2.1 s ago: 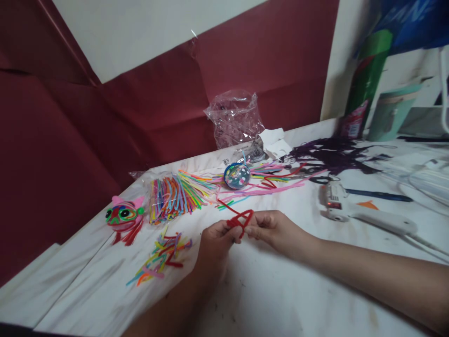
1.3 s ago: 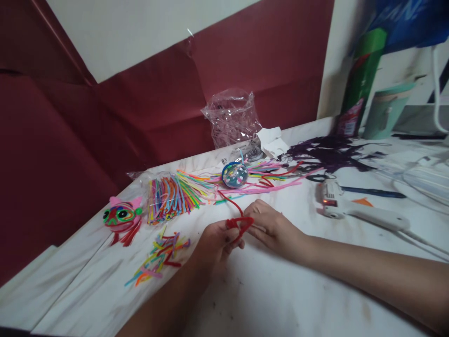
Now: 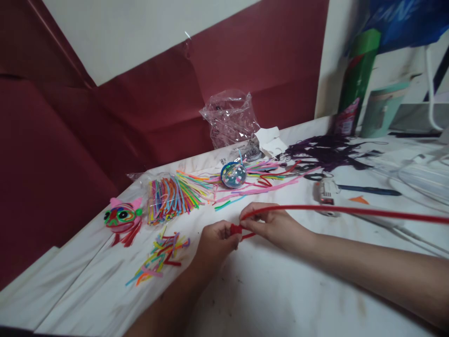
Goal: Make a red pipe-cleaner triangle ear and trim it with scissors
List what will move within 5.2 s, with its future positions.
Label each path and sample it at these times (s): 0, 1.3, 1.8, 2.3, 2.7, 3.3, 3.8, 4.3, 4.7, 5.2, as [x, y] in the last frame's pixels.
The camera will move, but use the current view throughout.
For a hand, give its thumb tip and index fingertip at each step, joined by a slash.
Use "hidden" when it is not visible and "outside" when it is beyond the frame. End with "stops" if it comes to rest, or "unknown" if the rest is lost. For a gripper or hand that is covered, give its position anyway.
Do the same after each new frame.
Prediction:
red pipe-cleaner triangle: [240, 230] [234, 230] [227, 222] [231, 226] [247, 222] [257, 238] [256, 242] [254, 242] [255, 234] [255, 238]
left hand: [243, 237]/[239, 239] [232, 224]/[235, 232] [224, 218]/[224, 222] [227, 222]/[228, 227] [224, 218]/[232, 221] [250, 242]/[249, 245] [248, 239]/[251, 244] [243, 235]/[248, 241] [244, 235]/[243, 240] [248, 233]/[248, 243]
right hand: [242, 223]/[243, 225] [247, 239]/[238, 240] [240, 220]/[242, 232] [229, 233]/[233, 241] [252, 228]/[251, 232] [263, 247]/[258, 251] [263, 253]/[259, 258] [262, 249]/[263, 256] [258, 238]/[266, 246] [260, 244]/[264, 252]

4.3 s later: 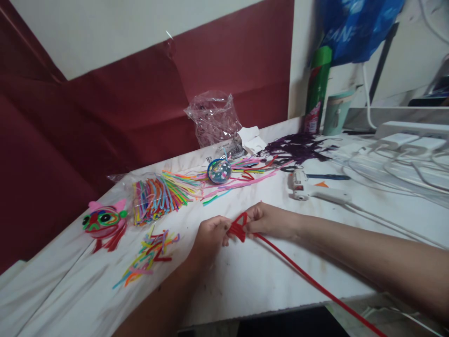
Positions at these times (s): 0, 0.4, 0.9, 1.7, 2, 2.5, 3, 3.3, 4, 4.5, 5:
red pipe-cleaner triangle: [239, 227] [239, 220] [240, 224] [238, 223] [235, 221] [233, 216] [232, 218] [233, 218] [232, 222] stops
left hand: [229, 223]/[234, 228] [230, 223]/[229, 227] [233, 220]/[234, 230] [235, 221]/[230, 230] [231, 219]/[228, 229] [226, 214]/[228, 221] [227, 217]/[227, 220] [229, 218]/[228, 219] [232, 223]/[233, 227] [234, 226]/[233, 229] [236, 231]/[233, 221]
right hand: [245, 232]/[246, 238] [242, 223]/[249, 229] [244, 228]/[247, 234] [242, 241]/[243, 244] [238, 230]/[244, 233] [237, 222]/[248, 228] [235, 218]/[246, 232] [236, 215]/[245, 228] [243, 229]/[243, 230] [242, 229]/[243, 234] [244, 227]/[245, 231]

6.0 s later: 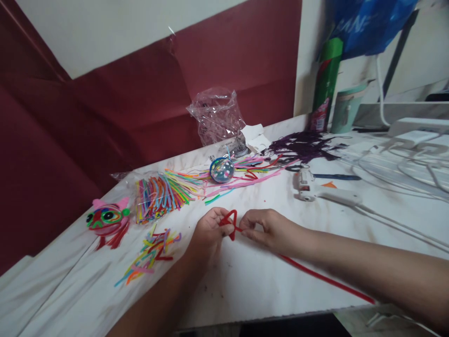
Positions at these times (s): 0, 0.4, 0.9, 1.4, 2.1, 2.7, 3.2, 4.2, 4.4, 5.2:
left hand: [235, 229]/[228, 218] [241, 236]/[232, 220] [236, 229]/[228, 222] [240, 228]/[233, 222] [238, 230]/[227, 218] [238, 227]/[221, 206] [241, 226]/[219, 202] [230, 218]/[232, 221] [232, 220]/[233, 223] [233, 221]/[232, 227]
right hand: [243, 230]/[245, 236] [244, 228]/[246, 234] [243, 228]/[241, 232] [241, 219]/[247, 226] [238, 224]/[241, 228] [240, 225]/[242, 233] [243, 219]/[246, 228] [238, 220]/[241, 230] [238, 223]/[242, 234] [239, 228]/[235, 238]

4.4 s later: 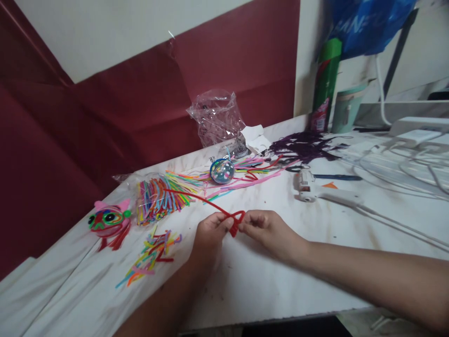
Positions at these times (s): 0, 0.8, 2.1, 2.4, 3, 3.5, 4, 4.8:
left hand: [232, 221]/[233, 224] [232, 222]/[232, 228] [227, 223]/[227, 227] [230, 225]/[232, 228] [233, 227]/[234, 232] [236, 226]/[238, 234] [226, 218]/[235, 224] [235, 225]/[234, 232]
right hand: [238, 225]/[242, 235] [239, 229]/[235, 239] [250, 219]/[243, 222] [237, 224]/[241, 234] [237, 227]/[245, 238] [240, 229]/[245, 235] [238, 227]/[246, 234] [241, 227]/[245, 237]

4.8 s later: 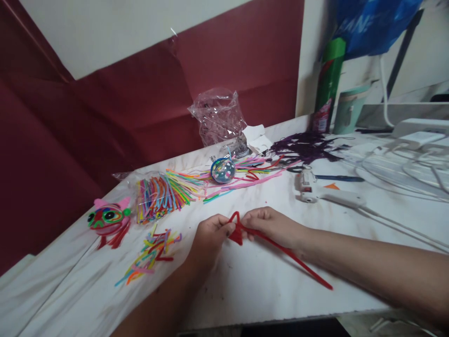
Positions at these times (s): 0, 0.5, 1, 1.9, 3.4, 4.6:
left hand: [236, 225]/[235, 231] [239, 230]/[237, 234] [239, 236]/[237, 238] [238, 231]/[240, 233] [234, 220]/[236, 226] [238, 226]/[238, 226]

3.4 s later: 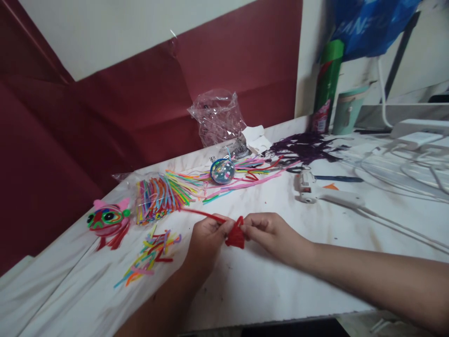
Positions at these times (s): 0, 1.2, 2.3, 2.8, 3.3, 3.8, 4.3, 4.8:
red pipe-cleaner triangle: [236, 234] [239, 227] [235, 234] [230, 233] [231, 232] [238, 225] [232, 227] [237, 230]
right hand: [242, 229]/[248, 241] [241, 224]/[248, 235] [248, 235]/[242, 240] [245, 238]/[237, 240] [237, 227]/[237, 235] [240, 224]/[247, 231] [237, 221]/[246, 237] [240, 226]/[245, 235]

